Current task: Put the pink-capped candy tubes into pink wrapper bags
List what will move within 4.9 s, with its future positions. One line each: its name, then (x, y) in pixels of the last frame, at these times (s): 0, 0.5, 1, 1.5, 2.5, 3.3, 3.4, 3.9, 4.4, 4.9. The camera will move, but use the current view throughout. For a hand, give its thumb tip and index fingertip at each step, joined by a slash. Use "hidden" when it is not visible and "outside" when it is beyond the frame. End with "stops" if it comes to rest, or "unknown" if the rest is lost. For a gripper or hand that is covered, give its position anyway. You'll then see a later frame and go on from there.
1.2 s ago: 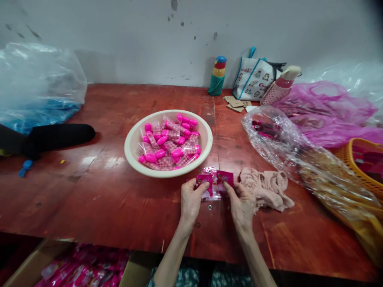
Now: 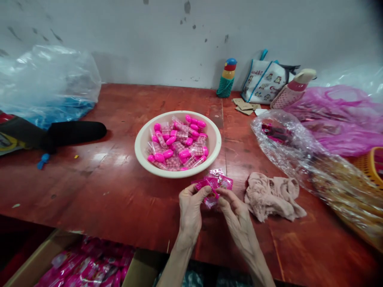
pink wrapper bag: (209, 195) (202, 193) (179, 201) (149, 196) (140, 198) (140, 197) (141, 196) (141, 194) (145, 195) (157, 198)
pink-capped candy tube: hidden hidden hidden hidden hidden hidden hidden (180, 158) (166, 196) (179, 209)
left hand: (212, 187)/(210, 187) (206, 198)/(196, 186) (179, 194)/(176, 190) (144, 192)/(144, 192) (134, 193)/(136, 193) (135, 194)/(134, 194) (135, 194)/(134, 194) (137, 191)/(135, 190) (141, 193)/(140, 191) (156, 194)/(156, 191)
right hand: (217, 198)/(213, 195) (211, 200)/(211, 212) (212, 168)/(210, 182) (197, 151)/(194, 149) (187, 150)/(196, 138) (183, 151)/(188, 143) (180, 155)/(187, 149) (178, 152)/(178, 149) (169, 194)/(167, 178) (181, 206)/(176, 188)

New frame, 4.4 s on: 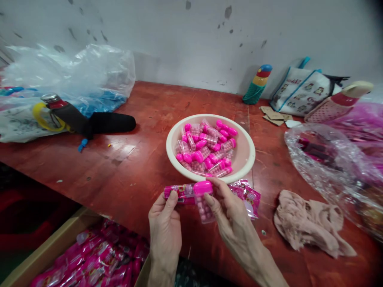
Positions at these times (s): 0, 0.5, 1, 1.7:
pink wrapper bag: (180, 194) (191, 199) (198, 207) (202, 199)
pink-capped candy tube: (204, 200) (213, 216) (217, 233) (219, 220)
left hand: (177, 191)/(174, 188) (191, 196)/(190, 192) (204, 204)/(203, 193) (210, 199)/(205, 191)
right hand: (208, 198)/(204, 181) (216, 213)/(209, 193) (217, 228)/(209, 207) (222, 219)/(220, 211)

